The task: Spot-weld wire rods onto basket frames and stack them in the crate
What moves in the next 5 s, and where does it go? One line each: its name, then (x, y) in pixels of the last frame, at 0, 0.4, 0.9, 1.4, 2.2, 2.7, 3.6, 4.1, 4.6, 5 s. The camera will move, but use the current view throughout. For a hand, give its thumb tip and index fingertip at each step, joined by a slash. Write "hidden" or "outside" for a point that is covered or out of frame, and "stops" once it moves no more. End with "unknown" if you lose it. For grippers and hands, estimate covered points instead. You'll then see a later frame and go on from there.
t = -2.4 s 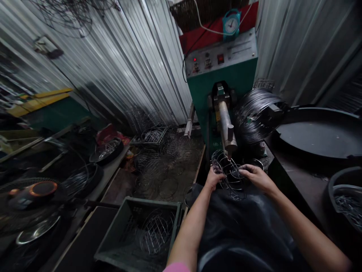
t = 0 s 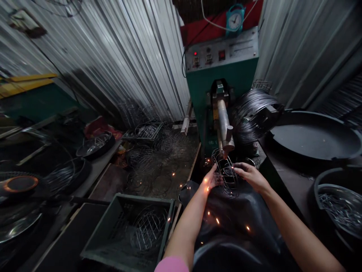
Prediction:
left hand: (216, 166)/(220, 173) (221, 181)/(221, 168) (223, 178)/(220, 165) (224, 174)/(219, 161) (225, 174)/(219, 164) (225, 171)/(219, 164) (224, 169)/(219, 164) (223, 170)/(219, 164) (223, 170)/(221, 167) (223, 172)/(221, 169)
right hand: (233, 170)/(232, 169) (239, 186)/(238, 186) (233, 168)/(231, 168) (231, 167)/(231, 169) (230, 165)/(230, 167) (232, 169)/(232, 172) (230, 167)/(230, 168) (233, 173)/(233, 174) (233, 169)/(234, 171) (233, 175)/(232, 175)

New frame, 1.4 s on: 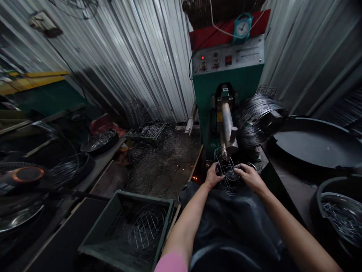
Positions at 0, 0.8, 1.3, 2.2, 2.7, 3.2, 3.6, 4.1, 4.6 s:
left hand: (225, 176)/(220, 163) (226, 176)/(220, 165) (226, 173)/(220, 166) (225, 170)/(221, 165) (224, 172)/(220, 165) (224, 172)/(222, 169) (224, 173)/(222, 171) (221, 168)/(222, 170) (221, 166)/(222, 171)
right hand: (233, 168)/(233, 170) (232, 167)/(232, 169) (233, 171)/(234, 173) (231, 168)/(232, 170) (235, 174)/(234, 175) (235, 170)/(235, 173) (234, 176)/(234, 177) (231, 167)/(231, 169) (232, 167)/(232, 170)

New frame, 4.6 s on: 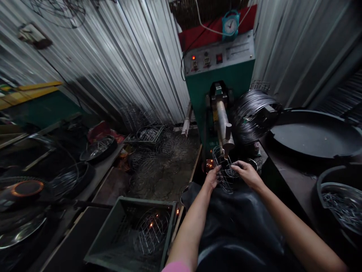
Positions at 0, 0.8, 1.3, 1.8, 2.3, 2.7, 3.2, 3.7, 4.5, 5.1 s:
left hand: (220, 165)/(221, 170) (222, 178)/(223, 169) (225, 179)/(221, 167) (226, 177)/(221, 165) (225, 178)/(221, 167) (228, 178)/(222, 166) (227, 177)/(221, 165) (228, 174)/(220, 163) (226, 175)/(220, 163) (225, 169)/(222, 164)
right hand: (230, 166)/(231, 168) (234, 180)/(235, 183) (234, 171)/(234, 175) (232, 166)/(232, 170) (232, 171)/(232, 173) (234, 169)/(234, 172) (233, 169)/(233, 171) (231, 164)/(232, 167) (235, 174)/(234, 174) (229, 164)/(229, 165)

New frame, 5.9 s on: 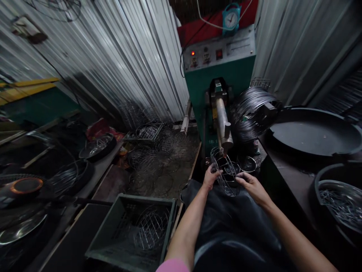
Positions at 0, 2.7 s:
round wire basket: (226, 172) (141, 230)
left hand: (222, 170)/(217, 163) (136, 250)/(133, 250)
right hand: (236, 177)/(236, 179) (238, 190)/(236, 190)

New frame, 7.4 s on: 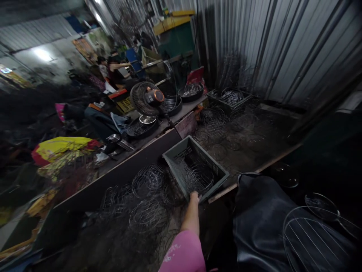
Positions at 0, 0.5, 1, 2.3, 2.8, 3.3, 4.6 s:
left hand: (199, 185)/(200, 187) (240, 182)/(237, 174) outside (320, 234)/(322, 225) unknown

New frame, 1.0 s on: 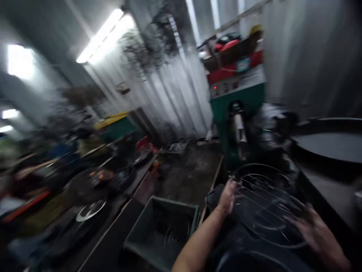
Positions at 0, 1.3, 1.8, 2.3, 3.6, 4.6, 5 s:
round wire basket frame with parallel rods: (269, 206) (261, 206) (262, 198) (262, 199) (259, 201) (259, 207) (249, 200)
thin wire ring: hidden hidden hidden hidden hidden (332, 155) (293, 174)
left hand: (234, 182)/(237, 177) (234, 196)/(235, 191) unknown
right hand: (302, 202)/(287, 196) (292, 204)/(282, 200) (289, 206)/(281, 200) (294, 195)/(282, 193) (264, 136)/(270, 131) outside (334, 178)/(334, 174)

